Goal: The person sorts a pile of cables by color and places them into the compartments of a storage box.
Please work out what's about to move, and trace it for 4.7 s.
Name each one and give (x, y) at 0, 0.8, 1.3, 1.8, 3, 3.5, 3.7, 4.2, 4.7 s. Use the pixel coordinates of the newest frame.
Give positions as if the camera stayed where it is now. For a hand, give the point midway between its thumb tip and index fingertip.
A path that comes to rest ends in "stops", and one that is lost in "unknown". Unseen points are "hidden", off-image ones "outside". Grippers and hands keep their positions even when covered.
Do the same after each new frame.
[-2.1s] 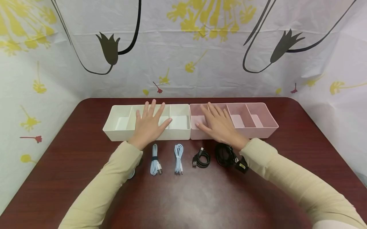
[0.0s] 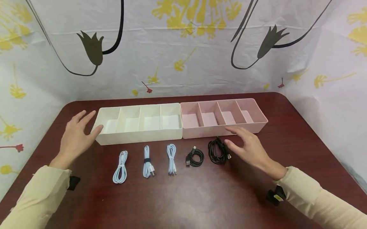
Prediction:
right hand: (230, 135) (230, 144) (228, 146) (227, 147) (226, 145) (224, 146) (225, 146) (226, 146) (229, 148)

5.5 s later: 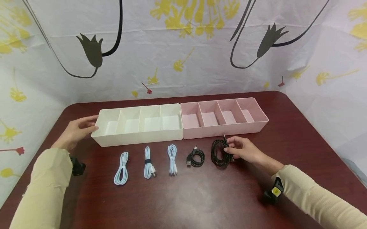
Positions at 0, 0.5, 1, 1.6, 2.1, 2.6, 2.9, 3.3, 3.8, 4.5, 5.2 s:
large coiled black cable: (221, 153) (222, 153) (224, 148) (224, 141) (222, 127) (221, 124) (220, 120) (217, 115) (215, 111) (212, 113) (209, 115)
right hand: (228, 147) (228, 146) (231, 142) (231, 133) (227, 119) (227, 117) (225, 112) (222, 107) (220, 102) (216, 105) (214, 108)

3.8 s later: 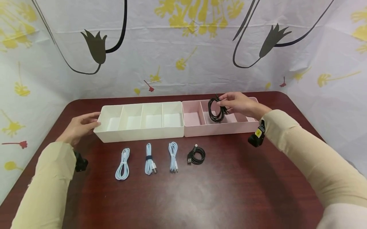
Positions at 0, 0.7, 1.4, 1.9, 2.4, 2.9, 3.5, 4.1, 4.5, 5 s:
large coiled black cable: (217, 109) (213, 111) (210, 113) (209, 113) (209, 116) stops
right hand: (222, 101) (218, 104) (215, 107) (214, 107) (213, 107) (212, 109) (212, 109) (212, 119) (212, 130) (205, 142)

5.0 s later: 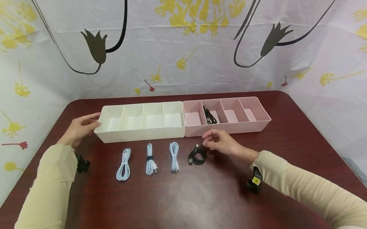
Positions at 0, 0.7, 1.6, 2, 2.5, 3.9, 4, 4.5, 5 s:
right hand: (207, 142) (205, 149) (203, 150) (203, 150) (203, 151) (204, 151) (204, 151) (202, 150) (202, 148)

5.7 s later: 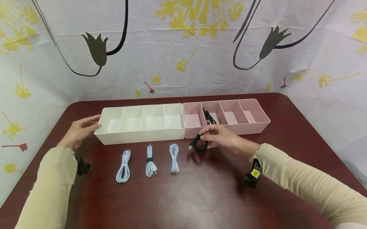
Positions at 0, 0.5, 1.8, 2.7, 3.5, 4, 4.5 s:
small coiled black USB cable: (199, 144) (199, 135) (198, 119) (195, 116) (192, 116) (190, 118) (189, 120)
right hand: (204, 137) (204, 129) (202, 112) (199, 111) (194, 110) (192, 111) (190, 113)

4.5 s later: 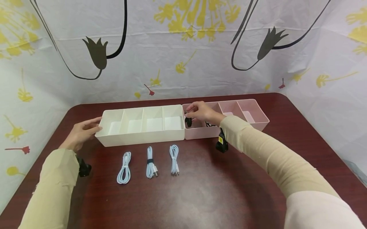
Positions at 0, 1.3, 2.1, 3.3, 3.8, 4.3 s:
right hand: (189, 114) (191, 111) (187, 123) (179, 147) (177, 149) (175, 148)

